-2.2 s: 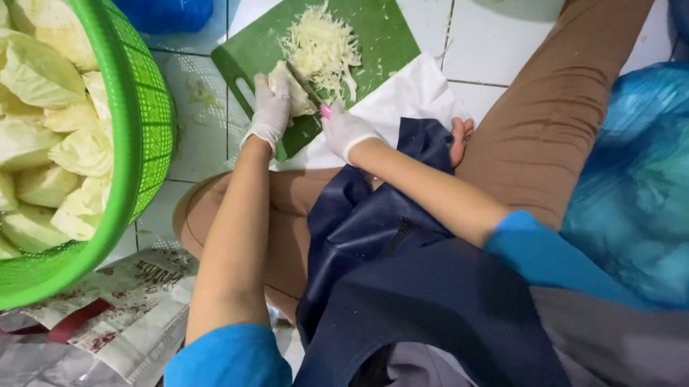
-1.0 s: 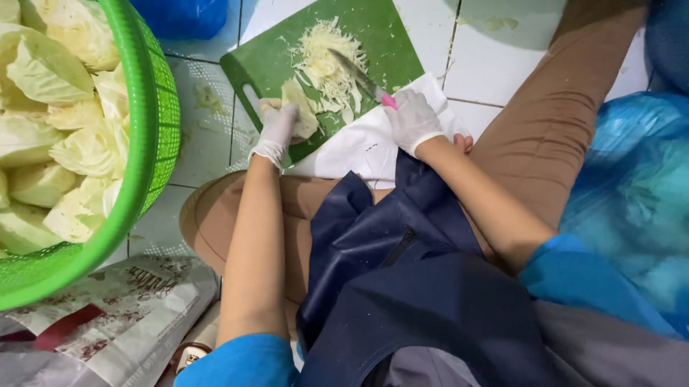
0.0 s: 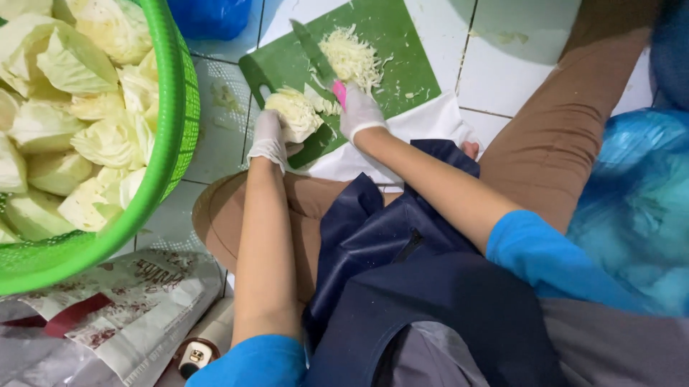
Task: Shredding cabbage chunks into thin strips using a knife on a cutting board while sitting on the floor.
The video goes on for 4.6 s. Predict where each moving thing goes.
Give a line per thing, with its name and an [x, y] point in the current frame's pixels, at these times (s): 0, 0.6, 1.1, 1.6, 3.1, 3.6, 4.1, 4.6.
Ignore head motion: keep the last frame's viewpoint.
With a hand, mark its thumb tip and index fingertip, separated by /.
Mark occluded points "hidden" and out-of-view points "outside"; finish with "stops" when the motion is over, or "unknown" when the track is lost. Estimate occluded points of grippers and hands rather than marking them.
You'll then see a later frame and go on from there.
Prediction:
pink-handled knife: [325, 71] [313, 79] [396, 35] [340, 96] [332, 97] [330, 101] [332, 110] [326, 106]
cabbage chunk: [294, 114] [305, 110] [309, 102] [305, 95] [310, 103] stops
left hand: [280, 120]/[275, 116] [293, 109]/[290, 105] [312, 93]/[305, 100] [311, 95]/[283, 77] [297, 86]/[277, 86] [307, 81]/[295, 82] [307, 79]/[300, 82] [302, 82]/[281, 81]
right hand: [341, 113]/[346, 99] [330, 103]/[334, 102] [391, 65]/[404, 54] [348, 119]/[361, 118] [346, 114]/[350, 113] [342, 128]/[355, 126] stops

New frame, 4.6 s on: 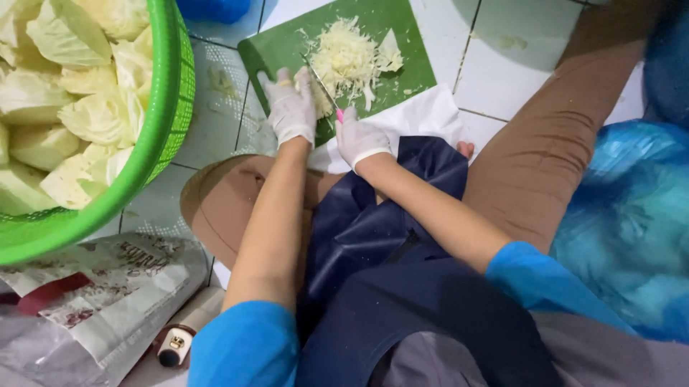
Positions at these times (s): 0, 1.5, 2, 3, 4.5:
pink-handled knife: [327, 97] [330, 101] [329, 94] [329, 86] [419, 82]
white cloth: [415, 120] [415, 120] [415, 120] [415, 120] [390, 157]
left hand: [305, 70]/[284, 68] [309, 67]/[294, 69] [308, 64]/[295, 72] [307, 63]/[299, 69] [366, 133]/[356, 126]
right hand: [340, 121]/[353, 120] [342, 115]/[351, 126] [341, 122]/[353, 121] [339, 100]/[351, 113] [428, 107]/[430, 116]

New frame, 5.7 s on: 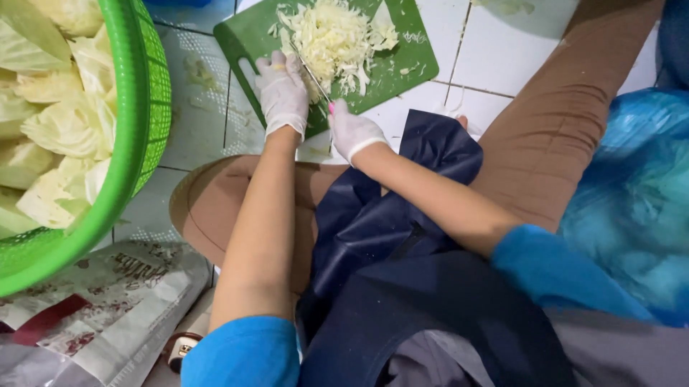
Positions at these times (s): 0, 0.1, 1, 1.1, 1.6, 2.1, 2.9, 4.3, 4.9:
pink-handled knife: [317, 85] [316, 86] [317, 91] [317, 89] [318, 94] [320, 95] [313, 86] [289, 78] [319, 95]
cabbage chunk: [303, 82] [303, 82] [288, 74] [283, 68] [278, 74] [288, 74] [292, 81] [273, 102] [289, 77]
left hand: [292, 60]/[285, 59] [291, 60]/[285, 57] [295, 62]/[263, 59] [288, 59]/[263, 58] [284, 101]/[260, 59] [296, 98]/[275, 68] [296, 102]/[274, 71] [288, 117]/[267, 95] [299, 90]/[273, 68]
right hand: [332, 119]/[341, 115] [328, 116]/[337, 111] [333, 118]/[342, 117] [336, 121]/[342, 118] [330, 120]/[341, 115] [340, 128]/[342, 121] [329, 113]/[342, 111] [302, 100]/[313, 97] [334, 114]/[339, 115]

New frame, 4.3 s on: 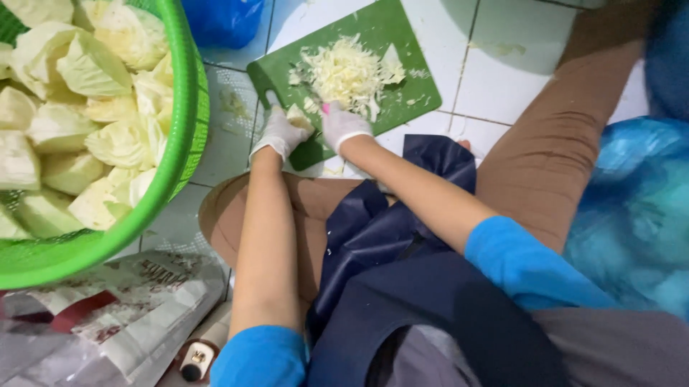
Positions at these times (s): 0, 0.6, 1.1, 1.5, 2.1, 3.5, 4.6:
pink-handled knife: [315, 96] [341, 112] [345, 109] [345, 115] [334, 107] [351, 116] [349, 101]
cabbage chunk: [299, 118] [315, 97] [321, 101] [323, 100] [321, 103] [325, 95] [311, 103]
left hand: [312, 131]/[294, 111] [323, 108]/[301, 89] [327, 115]/[306, 94] [318, 111]/[307, 98] [323, 118]/[307, 106] [331, 104]/[314, 89] [324, 103]/[300, 94]
right hand: [326, 115]/[335, 113] [354, 129]/[358, 130] [352, 129]/[364, 127] [354, 138]/[362, 135] [349, 132]/[362, 125] [358, 131]/[371, 130] [362, 121]/[374, 119]

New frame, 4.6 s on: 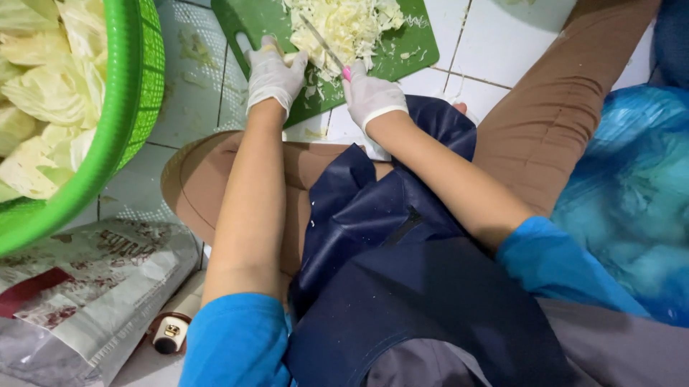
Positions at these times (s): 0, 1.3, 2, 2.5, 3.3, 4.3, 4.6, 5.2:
pink-handled knife: [332, 55] [327, 63] [328, 89] [320, 72] [320, 73] [324, 67] [322, 67] [318, 75]
cabbage chunk: [286, 56] [300, 68] [279, 58] [279, 48] [281, 44] [291, 57] [291, 52] [293, 68]
left hand: [302, 57]/[273, 45] [303, 61]/[285, 69] [287, 50]/[270, 57] [292, 37]/[264, 47] [294, 37]/[265, 43] [300, 44]/[286, 47] [303, 48]/[299, 44] [282, 69]/[266, 60]
right hand: [346, 80]/[360, 78] [343, 91]/[358, 89] [340, 114]/[355, 109] [332, 97]/[344, 95] [329, 93]/[342, 90] [335, 93]/[345, 88] [334, 92]/[345, 89] [332, 102]/[348, 100]

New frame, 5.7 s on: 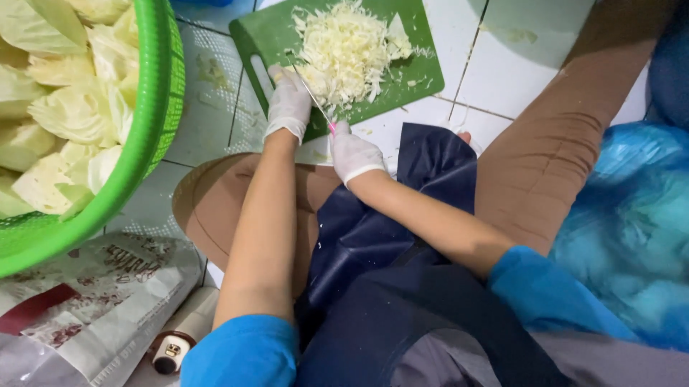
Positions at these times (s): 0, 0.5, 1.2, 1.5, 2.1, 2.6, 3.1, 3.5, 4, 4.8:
cabbage chunk: [285, 77] [293, 75] [292, 74] [299, 78] [293, 72] [287, 81] [286, 74] [292, 90] [305, 99] [303, 95]
left hand: [294, 75]/[279, 72] [298, 73]/[281, 65] [296, 74]/[281, 70] [296, 75]/[280, 69] [298, 70]/[283, 66] [291, 78]/[278, 78] [288, 73]/[271, 69] [290, 88]/[282, 88] [291, 95]/[286, 93] [292, 88]/[283, 84]
right hand: [332, 138]/[344, 137] [330, 126]/[342, 126] [330, 119]/[333, 129] [331, 113]/[341, 107] [331, 125]/[340, 124] [327, 127]/[339, 127] [323, 125]/[326, 120] [330, 139]/[341, 135] [334, 120]/[342, 115] [331, 115]/[344, 120]

